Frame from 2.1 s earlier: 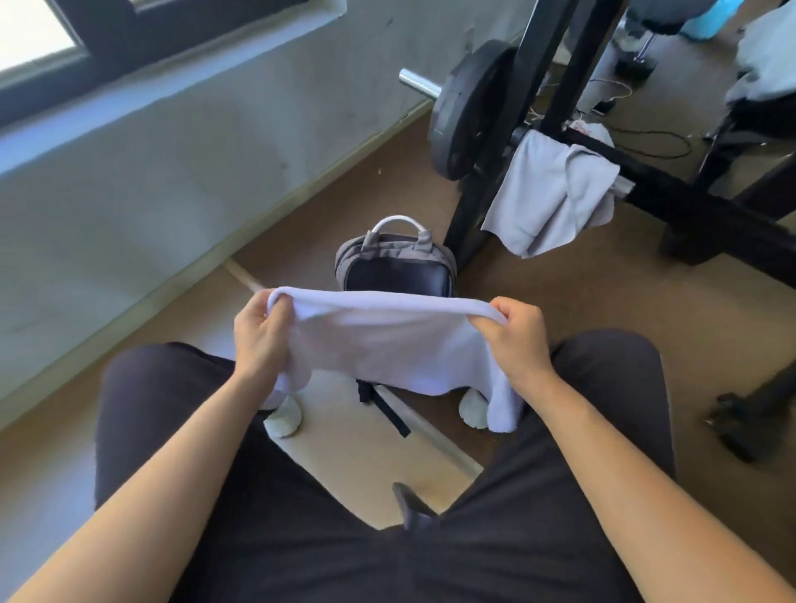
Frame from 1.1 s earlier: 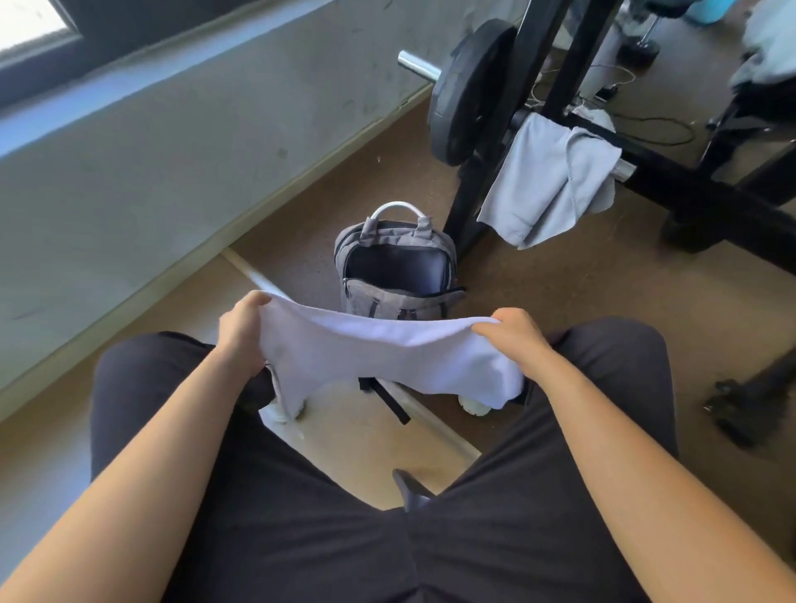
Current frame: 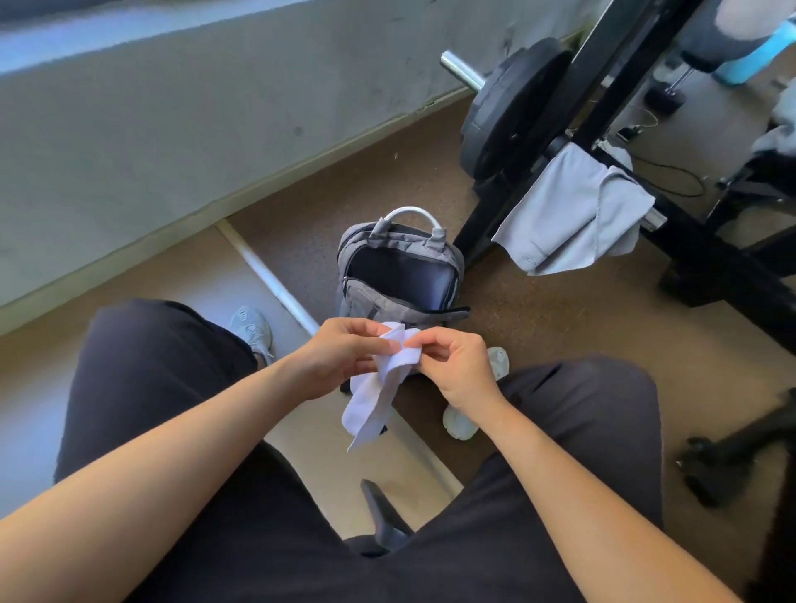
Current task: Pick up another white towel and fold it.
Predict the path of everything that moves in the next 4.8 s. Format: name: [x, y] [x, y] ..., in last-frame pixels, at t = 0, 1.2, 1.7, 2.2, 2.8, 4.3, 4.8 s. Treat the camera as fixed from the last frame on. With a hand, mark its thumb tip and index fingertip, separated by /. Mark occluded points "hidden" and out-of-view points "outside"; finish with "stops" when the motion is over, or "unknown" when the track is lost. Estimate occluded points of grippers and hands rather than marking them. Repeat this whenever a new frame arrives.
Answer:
white towel: [379, 383] [386, 389] [429, 347] [436, 336] [434, 346] [456, 339] [403, 321]
left hand: [397, 350]/[395, 346] [400, 352]/[398, 345] [355, 371]/[340, 368] [341, 348]/[348, 343] [352, 342]/[338, 355] [361, 350]/[362, 348] [311, 277]/[302, 268]
right hand: [407, 352]/[404, 336] [407, 351]/[407, 351] [487, 298]/[488, 295] [508, 295]/[508, 292] [529, 295]/[529, 295] [551, 293]/[547, 296] [504, 307]/[506, 316]

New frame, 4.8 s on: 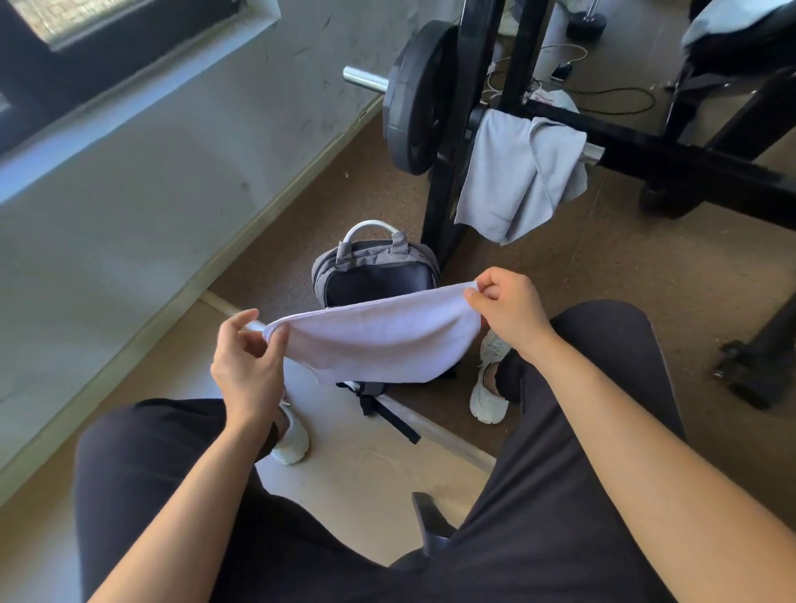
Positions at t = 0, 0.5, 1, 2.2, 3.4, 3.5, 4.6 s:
white towel: [379, 336] [360, 344] [365, 354] [371, 380] [401, 382] [405, 384] [378, 336]
left hand: [278, 324]/[268, 319] [273, 317]/[276, 324] [271, 320]/[271, 338] [391, 381]/[367, 369] [390, 403]/[391, 382] [388, 392]/[392, 378] [351, 328]/[339, 339]
right hand: [471, 289]/[475, 297] [461, 294]/[464, 297] [461, 304]/[465, 310] [394, 371]/[370, 366] [425, 293]/[416, 300] [432, 292]/[416, 302] [401, 315]/[411, 325]

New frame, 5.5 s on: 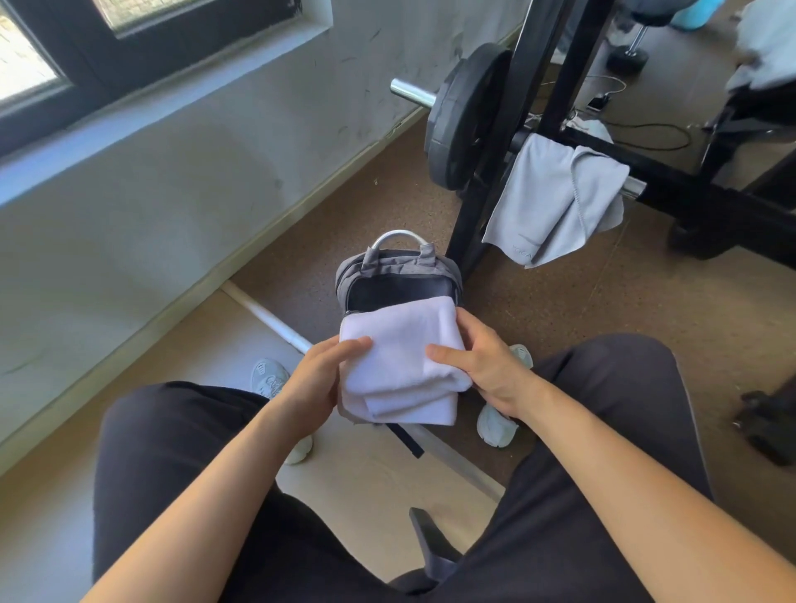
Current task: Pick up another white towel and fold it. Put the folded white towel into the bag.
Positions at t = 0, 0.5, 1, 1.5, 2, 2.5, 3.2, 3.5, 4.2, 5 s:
white towel: [400, 361] [397, 350] [395, 357] [401, 351] [402, 376] [402, 407] [424, 353] [422, 265] [410, 337] [412, 350]
left hand: [370, 341]/[382, 345] [369, 356]/[365, 325] [384, 363]/[387, 337] [364, 363]/[378, 326] [385, 366]/[341, 367] [412, 431]/[406, 412] [413, 382]/[416, 328] [375, 299]/[378, 288] [395, 344]/[398, 277] [386, 350]/[397, 280]
right hand: [424, 347]/[424, 316] [429, 356]/[437, 310] [416, 364]/[411, 335] [441, 348]/[422, 305] [427, 333]/[428, 360] [425, 408]/[406, 347] [449, 372]/[443, 352] [437, 280]/[438, 260] [430, 352]/[423, 331] [411, 372]/[397, 361]

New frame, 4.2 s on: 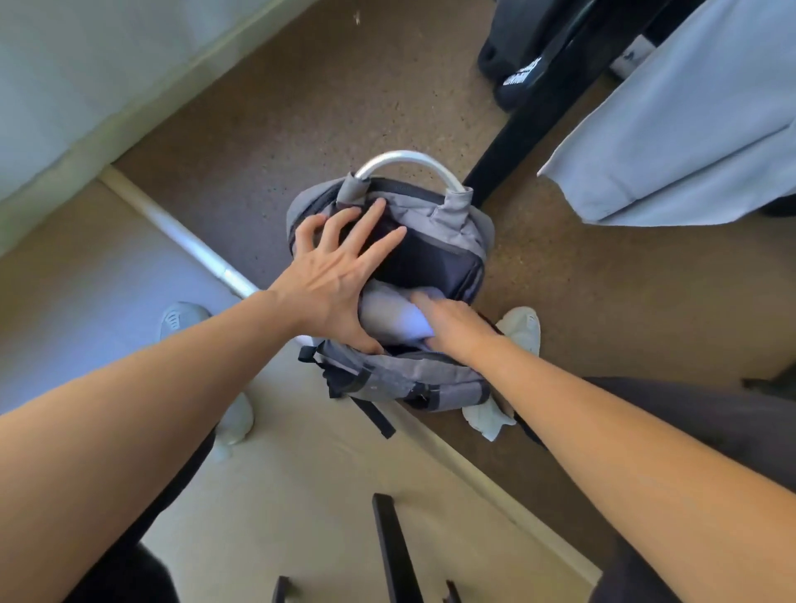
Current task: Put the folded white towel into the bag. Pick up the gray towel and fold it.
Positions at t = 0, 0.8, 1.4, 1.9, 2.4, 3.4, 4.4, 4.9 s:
white towel: [398, 315] [396, 321] [429, 329] [429, 329] [429, 329] hidden hidden hidden
gray towel: [690, 131] [690, 131] [690, 131] [716, 113] [729, 96] [356, 475] [386, 420] [400, 512]
left hand: [381, 353]/[393, 230] [366, 366]/[392, 237] [380, 300]/[387, 230] [401, 277]/[397, 231] [545, 311]/[539, 255] unknown
right hand: [426, 340]/[418, 305] [393, 356]/[374, 334] [441, 293]/[435, 280] [749, 145]/[730, 163] [580, 169]/[533, 223] [528, 579]/[534, 520] [641, 420]/[615, 400] [464, 575]/[442, 525]

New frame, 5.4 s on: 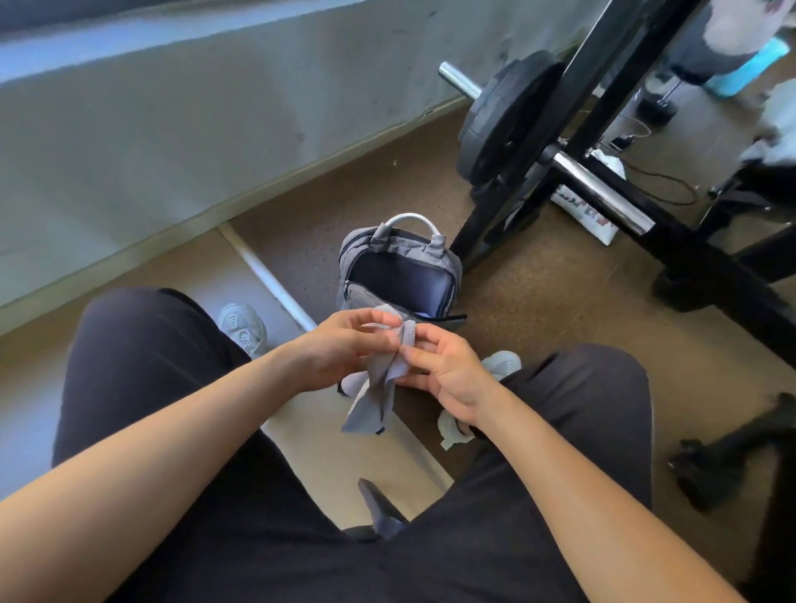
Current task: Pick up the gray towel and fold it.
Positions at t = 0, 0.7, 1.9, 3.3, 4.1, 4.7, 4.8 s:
gray towel: [379, 377] [385, 368] [389, 381] [447, 343] [372, 379] [396, 333] [392, 338]
left hand: [398, 344]/[403, 330] [387, 342]/[393, 329] [394, 344]/[394, 335] [346, 343]/[353, 344] [298, 298]/[317, 292] [293, 279]/[296, 292] [301, 281]/[297, 298]
right hand: [402, 349]/[392, 333] [412, 348]/[410, 327] [404, 343]/[403, 339] [545, 298]/[538, 298] [478, 354]/[471, 352] [490, 317]/[485, 335] [491, 316]/[486, 331]

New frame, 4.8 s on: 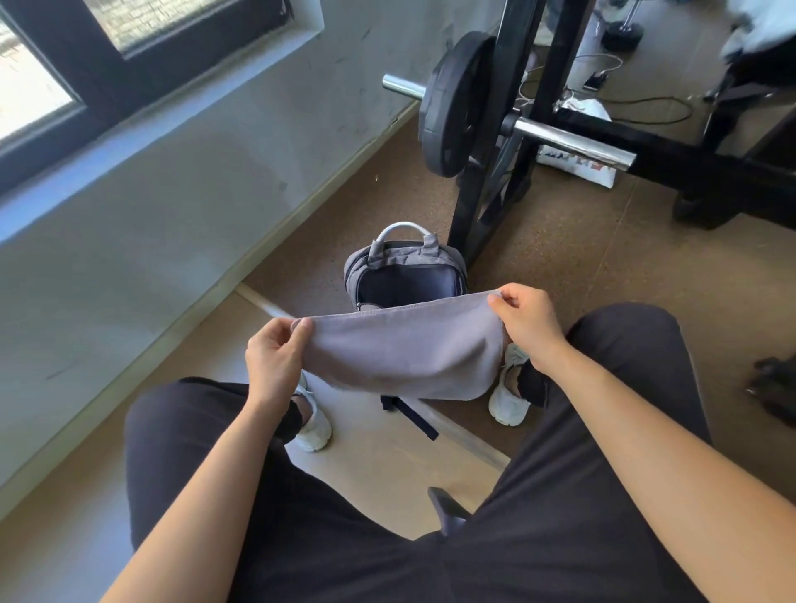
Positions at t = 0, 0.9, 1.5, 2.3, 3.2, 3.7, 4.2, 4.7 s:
gray towel: [404, 346] [401, 380] [418, 369] [441, 347] [443, 349] [430, 340] [419, 352] [414, 368]
left hand: [307, 318]/[308, 335] [406, 354]/[401, 358] [393, 384]/[399, 373] [370, 393]/[369, 395] [353, 348]/[364, 361] [344, 326]/[354, 335] [320, 319]/[333, 358] [395, 331]/[392, 347]
right hand: [494, 297]/[494, 313] [416, 362]/[411, 344] [427, 334]/[421, 324] [507, 281]/[502, 271] [518, 287]/[528, 303] [511, 289]/[508, 300] [499, 294]/[500, 302] [421, 329]/[425, 333]

